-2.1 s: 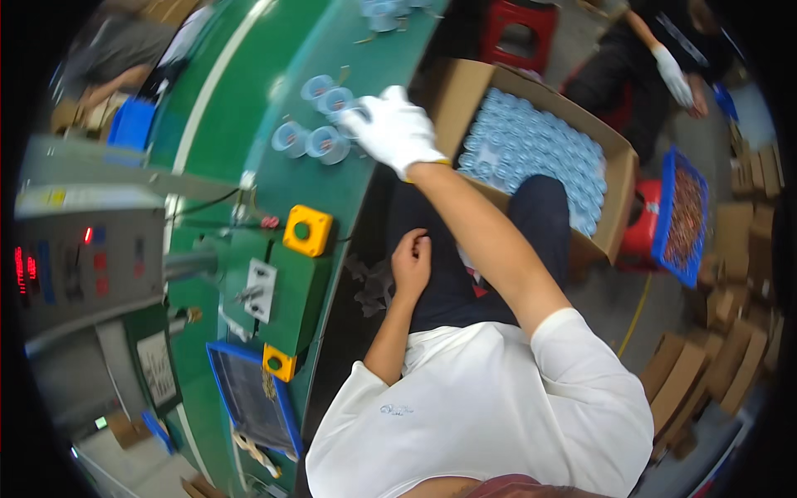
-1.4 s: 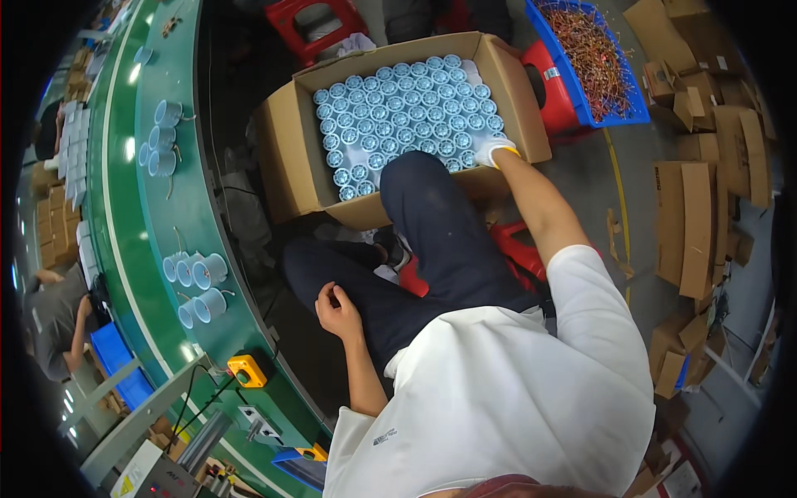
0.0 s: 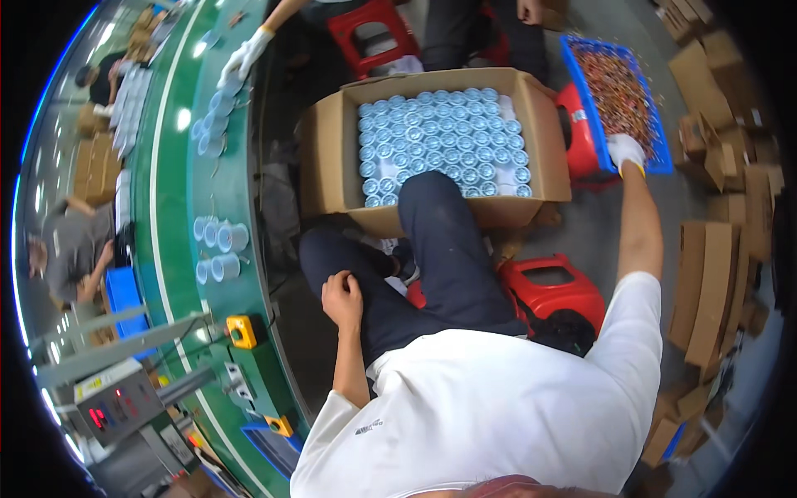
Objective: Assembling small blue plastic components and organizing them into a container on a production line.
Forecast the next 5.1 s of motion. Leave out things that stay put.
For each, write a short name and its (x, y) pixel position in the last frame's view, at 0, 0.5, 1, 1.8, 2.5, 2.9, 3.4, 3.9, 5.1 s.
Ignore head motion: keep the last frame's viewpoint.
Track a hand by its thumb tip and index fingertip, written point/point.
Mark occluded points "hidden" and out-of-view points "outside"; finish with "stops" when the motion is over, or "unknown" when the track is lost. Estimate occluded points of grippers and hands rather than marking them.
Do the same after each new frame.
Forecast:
light blue plastic cup housing: hidden (487, 247) (414, 290) (424, 278) (414, 289) (411, 289) (406, 280) (401, 278) (406, 286)
small metal part with red wire leads: hidden hidden (403, 285) (387, 311) (387, 311) (390, 313) (390, 292) (395, 292) (400, 293)
left hand: (350, 276)/(349, 273) (386, 266)/(395, 257) (398, 283)/(408, 287) (402, 303)/(393, 309) (398, 304)/(393, 310) (401, 309)/(396, 314) (397, 295)/(392, 287) (400, 296)/(393, 287) (402, 296)/(398, 291)
right hand: (613, 144)/(615, 142) (494, 231)/(490, 214) (407, 288)/(396, 265) (435, 246)/(415, 252) (420, 260)/(403, 265) (417, 263)/(400, 267) (415, 261)/(398, 251) (412, 260)/(398, 248) (412, 258)/(393, 262)

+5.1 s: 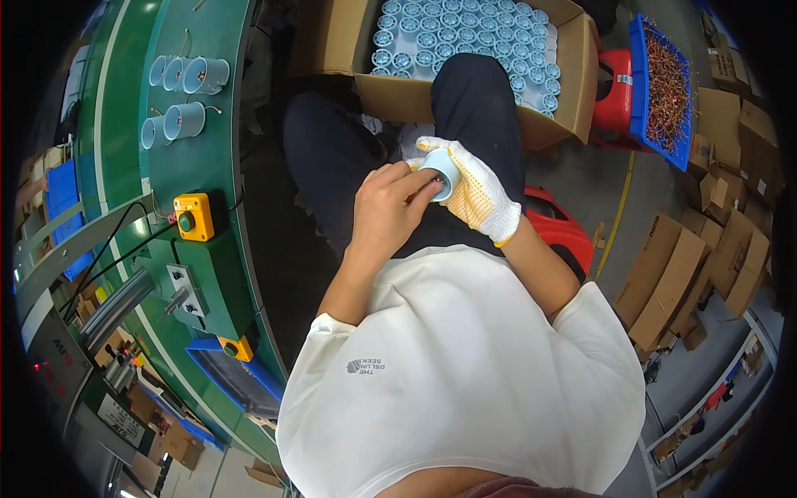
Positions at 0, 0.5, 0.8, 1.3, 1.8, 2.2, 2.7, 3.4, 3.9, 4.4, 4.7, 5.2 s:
light blue plastic cup housing: (438, 174) (436, 186) (439, 193) (443, 185) (446, 170) (427, 158) (214, 129) (204, 133) stops
small metal part with red wire leads: (437, 182) (439, 184) (440, 184) (442, 186) (436, 169) (394, 169) (203, 150) (208, 131) stops
left hand: (437, 186)/(433, 179) (452, 199)/(435, 146) (452, 204)/(442, 154) (434, 178)/(442, 140) (416, 181)/(417, 157) (379, 174)/(379, 181) (320, 188)/(327, 177) (352, 166)/(353, 167) (367, 150)/(366, 151) stops
right hand: (455, 142)/(422, 141) (453, 155)/(421, 157) (452, 164)/(425, 165) (461, 149)/(426, 159) (470, 149)/(430, 158) (438, 144)/(418, 142) (206, 127)/(237, 95) (396, 63)/(395, 54) (400, 59)/(409, 52) (401, 67)/(408, 56) (403, 66)/(410, 49) (414, 45)/(418, 43)

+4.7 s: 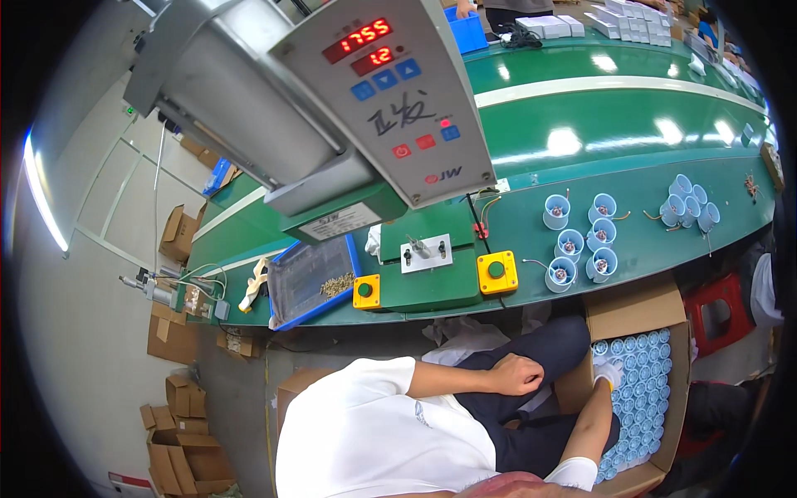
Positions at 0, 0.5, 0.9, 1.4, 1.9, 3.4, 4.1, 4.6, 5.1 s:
light blue plastic cup housing: hidden hidden (621, 450) hidden hidden (535, 470) (525, 470) stops
small metal part with red wire leads: hidden hidden hidden hidden hidden (528, 450) (520, 455) (509, 464) (512, 457)
left hand: (539, 380)/(537, 378) (537, 380)/(536, 379) (533, 365)/(532, 363) (536, 367)/(534, 364) (543, 378)/(541, 375) (533, 444)/(531, 445) (526, 454)/(528, 455) (515, 464)/(519, 465) (517, 457)/(517, 458)
right hand: (595, 365)/(609, 363) (613, 368)/(615, 369) (626, 460)/(633, 453) outside outside (556, 473)/(563, 462) (550, 472)/(555, 459) (548, 468)/(553, 457) (544, 467)/(549, 455)

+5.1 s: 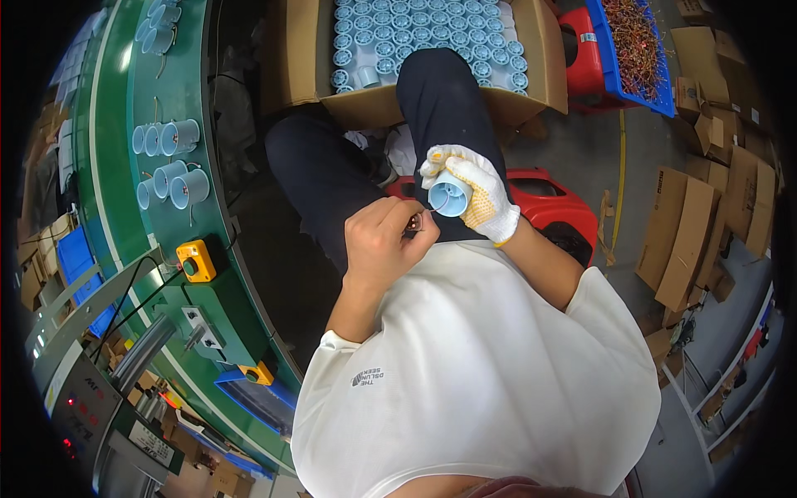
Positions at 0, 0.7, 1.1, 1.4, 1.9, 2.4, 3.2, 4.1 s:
light blue plastic cup housing: (450, 194) (449, 196) (443, 191) (440, 171) (440, 157) (427, 171) (421, 176) (449, 180)
small metal part with red wire leads: (415, 222) (405, 220) (421, 210) (405, 184) (421, 184) (457, 137) hidden (399, 170)
left hand: (419, 212)/(416, 214) (410, 207)/(408, 207) (438, 202)/(434, 181) (418, 184)/(419, 167) (428, 193)/(419, 174) (418, 189)/(419, 187) (422, 189)/(404, 152) (388, 176)/(398, 151)
right hand: (452, 159)/(433, 155) (452, 160)/(431, 156) (459, 164)/(434, 147) (459, 164)/(442, 132) (454, 155)/(454, 113) (439, 160)/(421, 140) (423, 176)/(409, 146) (455, 167)/(408, 161)

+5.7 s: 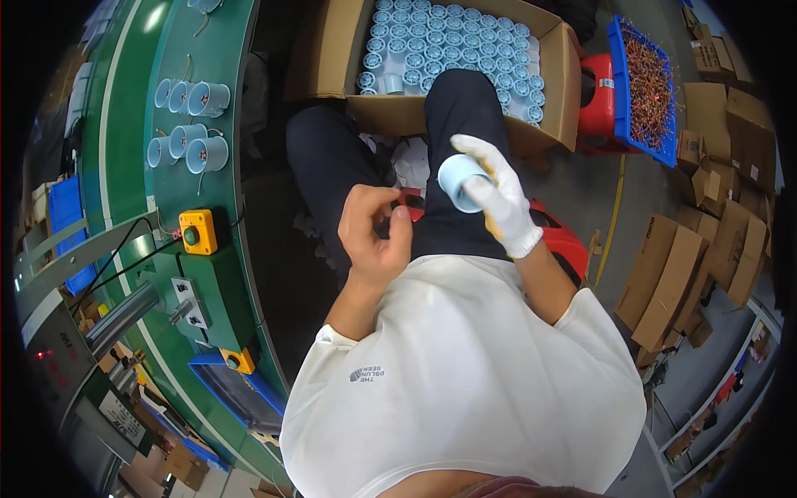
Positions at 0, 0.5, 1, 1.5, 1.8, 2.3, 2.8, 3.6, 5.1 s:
light blue plastic cup housing: (464, 183) (432, 190) (461, 174) (462, 180) (449, 191) (435, 204) (421, 204) (396, 254) (201, 57)
small metal part with red wire leads: hidden hidden (463, 172) (463, 179) (451, 195) (468, 173) hidden hidden (232, 91)
left hand: (408, 205)/(407, 192) (422, 206)/(411, 201) (439, 200)/(433, 186) (438, 199)/(434, 190) (445, 204)/(441, 191) (424, 211)/(421, 212) (420, 210)/(422, 205) (384, 250)/(378, 243) (392, 138)/(386, 142)
right hand: (477, 179)/(454, 145) (454, 197)/(449, 154) (481, 145)/(436, 149) (479, 149)/(438, 160) (471, 155)/(432, 171) (447, 185)/(434, 194) (435, 200)/(428, 177) (406, 259)/(389, 239) (412, 89)/(413, 87)

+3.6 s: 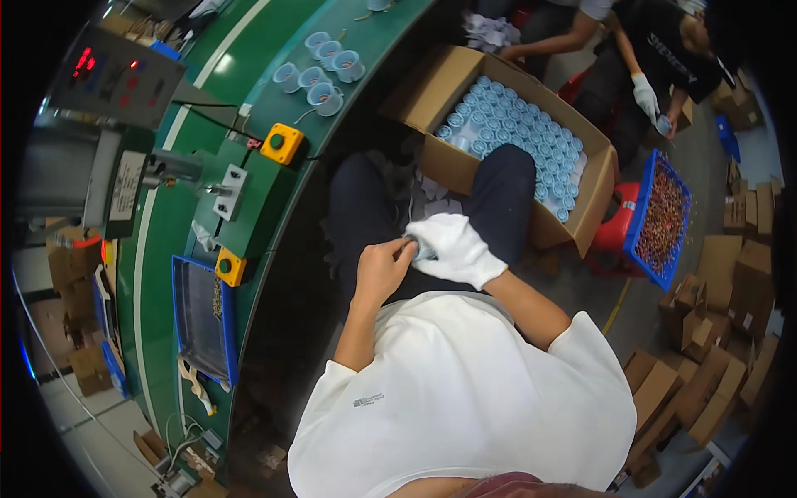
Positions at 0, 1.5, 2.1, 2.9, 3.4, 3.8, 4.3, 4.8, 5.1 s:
light blue plastic cup housing: (420, 248) (355, 38) (355, 38) hidden hidden hidden hidden hidden hidden
bunch of crumpled white paper: (433, 199) (433, 199) (433, 199) (450, 237) (428, 229) (403, 195) (396, 197) (390, 200) (433, 195)
left hand: (409, 246)/(405, 241) (444, 183)/(437, 185) (412, 142)/(404, 150) (329, 241)/(331, 247) (347, 218)/(347, 223) (381, 180)/(379, 167) (390, 191)/(391, 183) (394, 177)/(395, 176) (416, 152)/(422, 153)
right hand: (425, 256)/(421, 233) (477, 150)/(478, 150) (435, 227)/(438, 231) (451, 235)/(452, 242) (435, 227)/(437, 229) (422, 209)/(425, 206) (413, 214)/(416, 208) (411, 203)/(416, 194) (440, 208)/(446, 206)

